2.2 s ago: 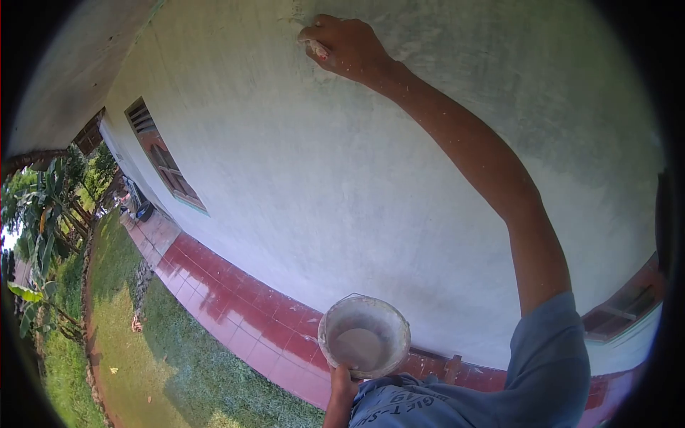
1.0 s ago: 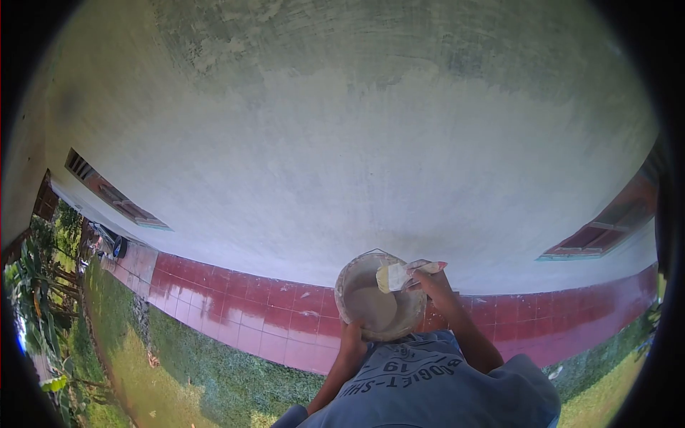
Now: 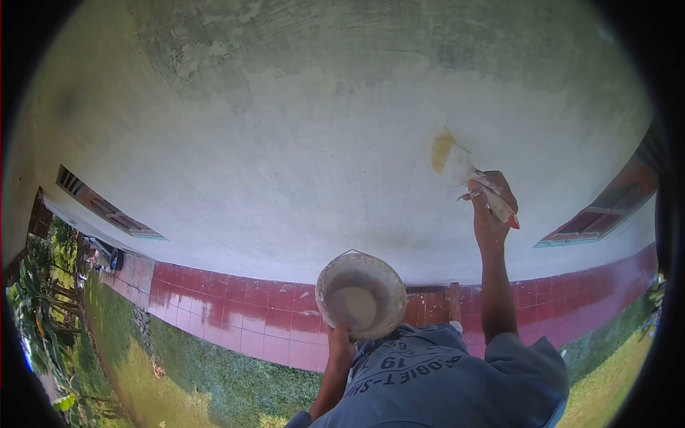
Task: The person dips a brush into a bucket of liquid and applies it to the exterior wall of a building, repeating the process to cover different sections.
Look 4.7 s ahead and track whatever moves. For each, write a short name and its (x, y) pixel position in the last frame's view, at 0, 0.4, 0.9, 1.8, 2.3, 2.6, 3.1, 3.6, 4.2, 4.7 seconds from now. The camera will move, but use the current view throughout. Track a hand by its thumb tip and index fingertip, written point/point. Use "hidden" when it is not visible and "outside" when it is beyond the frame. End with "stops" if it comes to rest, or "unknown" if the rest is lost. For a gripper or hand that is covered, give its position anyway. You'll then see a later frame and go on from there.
paint-stained plastic bucket: (361, 296) (372, 289) (390, 288) (386, 287) (392, 289) (394, 286) (396, 285) (389, 286) stops
paintbrush with red-tipped handle: (471, 177) (397, 282) (393, 287) (405, 292) (402, 293) (403, 285) (412, 273) (459, 259) (491, 205) (493, 201)
left hand: (351, 326)/(340, 310) (360, 318)/(349, 301) (376, 318)/(368, 299) (372, 316)/(365, 298) (374, 314)/(371, 297) (375, 316)/(374, 301) (378, 310)/(378, 293) (371, 306)/(371, 301) (372, 306)/(370, 297) (369, 304)/(365, 290)
right hand: (472, 186)/(474, 179) (399, 284)/(397, 276) (391, 289)/(395, 285) (402, 293)/(404, 289) (401, 301)/(402, 296) (399, 291)/(398, 290) (411, 276)/(411, 275) (470, 264)/(466, 258) (492, 226)/(493, 221) (499, 217)/(499, 212)

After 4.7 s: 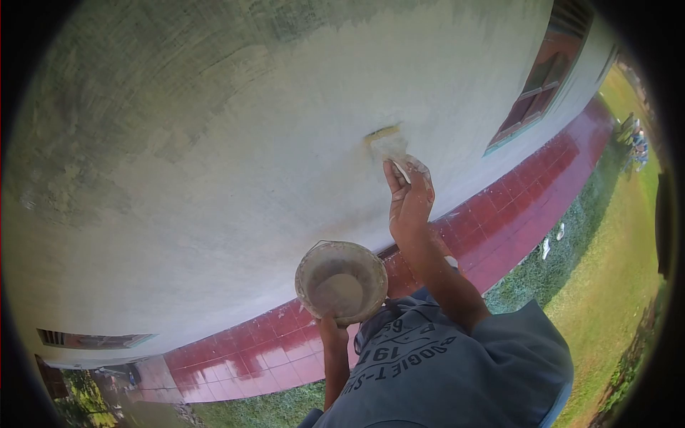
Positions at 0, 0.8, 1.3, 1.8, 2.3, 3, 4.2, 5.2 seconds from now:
paintbrush with red-tipped handle: (394, 155) (395, 142) (417, 220) (381, 241) (329, 170) (333, 186) (401, 143) (410, 198)
left hand: (333, 312)/(324, 300) (335, 317)/(329, 309) (334, 313)/(331, 306) (340, 310)/(334, 300) (345, 302)/(328, 296) (342, 304)/(325, 299) (339, 309)/(333, 302) (338, 310)/(338, 303)
right hand: (409, 169)/(408, 164) (407, 168)/(406, 158) (422, 217)/(415, 214) (397, 253)/(382, 248) (328, 179)/(329, 179) (335, 191)/(334, 198) (408, 158)/(402, 162) (410, 196)/(408, 201)

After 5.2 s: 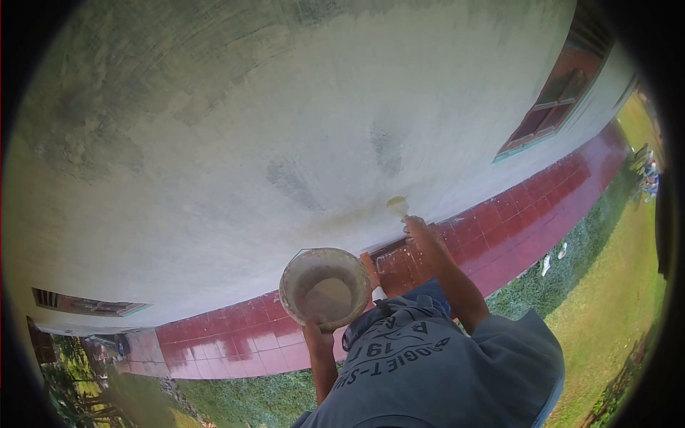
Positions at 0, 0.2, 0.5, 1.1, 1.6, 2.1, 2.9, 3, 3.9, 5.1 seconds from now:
paint-stained plastic bucket: (324, 289) (325, 289) (324, 288) (316, 289) (316, 290) (312, 293) (318, 290) (319, 289) (283, 318) (292, 326)
paintbrush with red-tipped handle: (402, 213) (395, 161) (390, 147) (363, 238) (325, 278) (320, 284) (314, 295) (312, 293) (21, 213) (55, 224)
left hand: (316, 318)/(316, 311) (323, 322)/(319, 310) (315, 315)/(318, 307) (316, 318)/(305, 310) (318, 317)/(308, 307) (317, 318)/(305, 308) (325, 319)/(311, 307) (326, 319)/(312, 308) (300, 341)/(284, 336) (301, 341)/(287, 337)
right hand: (403, 211)/(400, 216) (405, 171)/(401, 178) (395, 168)/(388, 172) (374, 242)/(374, 243) (329, 278)/(334, 268) (323, 285)/(328, 275) (312, 305)/(313, 294) (311, 300)/(310, 290) unknown

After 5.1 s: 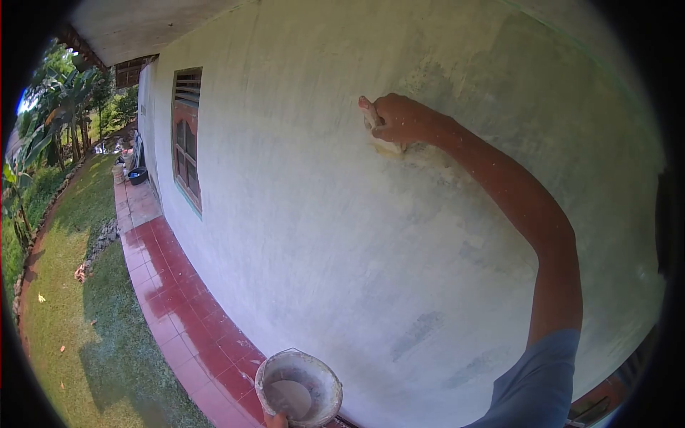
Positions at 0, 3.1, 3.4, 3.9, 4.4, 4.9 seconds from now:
paintbrush with red-tipped handle: (376, 125) (448, 91) (488, 34) (462, 83) (428, 140) (392, 196)
left hand: (290, 405)/(281, 390) (297, 417)/(288, 402) (293, 410)/(284, 395) unknown
right hand: (378, 132)/(381, 125) (460, 96)/(451, 84) (491, 28)/(492, 18) unknown

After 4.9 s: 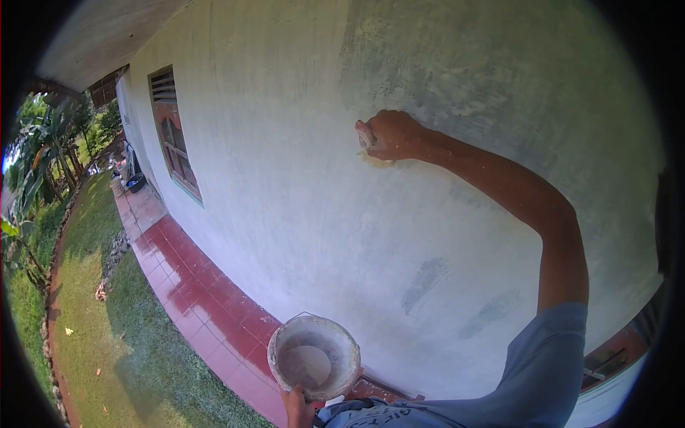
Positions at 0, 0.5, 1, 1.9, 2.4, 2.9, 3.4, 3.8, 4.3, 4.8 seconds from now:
paint-stained plastic bucket: (314, 357) (321, 360) (328, 358) (344, 356) (346, 355) stops
paintbrush with red-tipped handle: (368, 142) (404, 116) (467, 121) (457, 237) (514, 171) (588, 172) (510, 236) (495, 249) (423, 338) (368, 351)
left hand: (303, 387)/(291, 370) (307, 386)/(298, 371) (312, 384)/(304, 368) (323, 379)/(318, 365) (322, 378)/(318, 365) (326, 376)/(323, 362) (326, 374)/(324, 359) (328, 374)/(326, 360) (325, 372)/(322, 357) (326, 364)/(325, 350)
right hand: (369, 144)/(373, 136) (406, 128)/(404, 122) (463, 126)/(464, 122) (464, 246)/(459, 243) (513, 192)/(511, 184) (569, 154)/(570, 144) (512, 247)/(509, 240) (491, 265)/(490, 258) (421, 342)/(421, 338) (371, 353)/(370, 350)

